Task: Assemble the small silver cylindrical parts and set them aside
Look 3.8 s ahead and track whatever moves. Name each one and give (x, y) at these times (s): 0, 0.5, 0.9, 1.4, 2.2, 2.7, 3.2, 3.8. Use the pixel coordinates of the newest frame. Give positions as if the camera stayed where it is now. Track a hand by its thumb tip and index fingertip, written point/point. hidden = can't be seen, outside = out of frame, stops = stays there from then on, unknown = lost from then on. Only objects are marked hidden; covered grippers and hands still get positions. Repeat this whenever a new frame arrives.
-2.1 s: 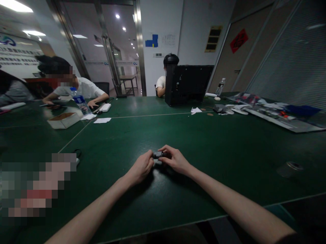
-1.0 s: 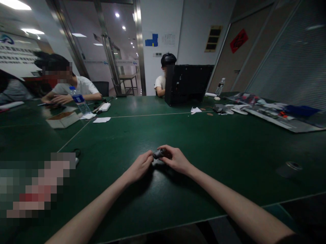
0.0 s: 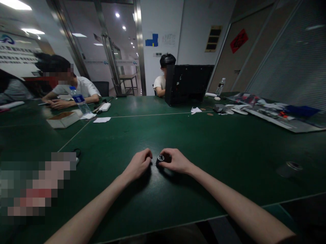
small silver cylinder: (160, 161) (160, 160) (159, 160) (159, 161) (159, 160) (159, 157) stops
left hand: (150, 157)/(152, 160) (152, 161)/(155, 160) (153, 164)/(157, 162) (152, 164)/(156, 162) (153, 163)/(156, 162) (159, 166)/(157, 159) (155, 159)/(156, 164) (155, 158)/(154, 164)
right hand: (160, 165)/(160, 159) (160, 165)/(159, 158) (161, 164)/(156, 157) (161, 165)/(158, 159) (160, 161)/(157, 156) (160, 154)/(162, 153) (159, 156)/(159, 152) (159, 157)/(157, 153)

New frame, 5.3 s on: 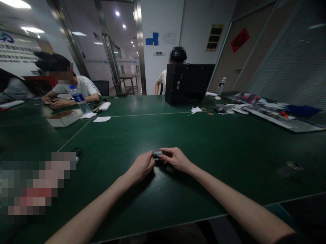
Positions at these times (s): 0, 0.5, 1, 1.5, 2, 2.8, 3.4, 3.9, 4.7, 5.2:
small silver cylinder: (157, 155) (158, 155) (158, 154) (159, 154) (159, 154) (159, 154) (159, 154) (159, 154) (160, 160) (161, 160)
right hand: (159, 157)/(156, 153) (160, 157)/(157, 153) (161, 157)/(157, 155) (161, 156)/(157, 155) (161, 156)/(157, 155) (161, 156)/(156, 154) (161, 157)/(157, 155) (161, 156)/(159, 152) (160, 166)/(157, 157) (161, 166)/(159, 157)

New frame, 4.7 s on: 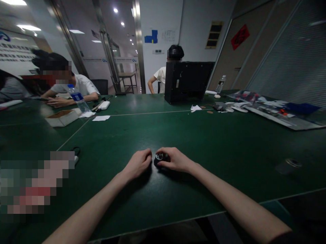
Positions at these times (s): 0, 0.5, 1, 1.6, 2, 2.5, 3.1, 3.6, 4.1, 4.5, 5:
small silver cylinder: (159, 158) (160, 159) (159, 157) (160, 156) (159, 159) (159, 158) (157, 158) (159, 159) (159, 159) (194, 141) (256, 146)
left hand: (151, 155)/(152, 161) (151, 160)/(154, 158) (152, 164)/(156, 156) (152, 163)/(156, 155) (152, 164)/(156, 155) (152, 164)/(156, 155) (158, 166)/(161, 155) (159, 164)/(160, 156) (159, 168)/(157, 156) (160, 168)/(157, 153) (160, 167)/(157, 153)
right hand: (159, 165)/(156, 156) (161, 164)/(159, 155) (160, 162)/(157, 156) (160, 161)/(159, 155) (161, 167)/(158, 156) (161, 165)/(158, 156) (161, 159)/(160, 157) (166, 161)/(163, 160) (163, 166)/(158, 155) (195, 147)/(192, 141) (258, 150)/(256, 147)

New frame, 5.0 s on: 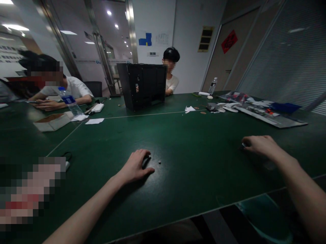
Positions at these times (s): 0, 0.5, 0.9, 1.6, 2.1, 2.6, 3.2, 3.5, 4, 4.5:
larger silver cylinder: (270, 165) (270, 165) (270, 165) (270, 165) (270, 165) (270, 165) (270, 165) (270, 165) (271, 160) (177, 160)
tiny metal piece: (159, 163) (159, 163) (159, 163) (158, 162) (246, 136) (251, 143) (249, 145) hidden hidden hidden

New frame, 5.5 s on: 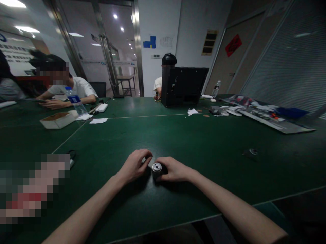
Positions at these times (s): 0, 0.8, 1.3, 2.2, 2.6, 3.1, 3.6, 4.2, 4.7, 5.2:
left hand: (151, 159)/(153, 160) (156, 171)/(153, 165) (156, 172)/(153, 163) (154, 169)/(152, 165) stops
right hand: (158, 183)/(155, 170) (157, 179)/(156, 170) (157, 175)/(157, 167) (160, 172)/(155, 164) (159, 173)/(153, 163) (158, 173)/(153, 165) (158, 173)/(155, 166) (158, 175)/(155, 164) (158, 172)/(153, 160) (159, 173)/(154, 160)

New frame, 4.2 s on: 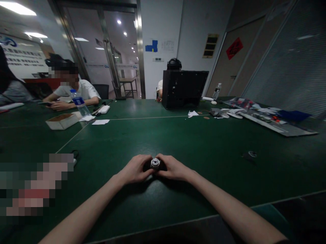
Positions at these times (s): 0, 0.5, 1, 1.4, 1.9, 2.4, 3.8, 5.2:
left hand: (154, 170)/(154, 166) (153, 170)/(153, 166) (153, 170)/(152, 167) (156, 165)/(154, 167) (156, 161)/(156, 164) (156, 163)/(156, 158) (156, 164)/(157, 157) (157, 172)/(159, 155)
right hand: (157, 175)/(155, 164) (158, 172)/(152, 160) (158, 173)/(154, 160) (157, 177)/(152, 154) (158, 174)/(153, 154) (157, 174)/(153, 153) (156, 177)/(152, 155) (157, 163)/(154, 164)

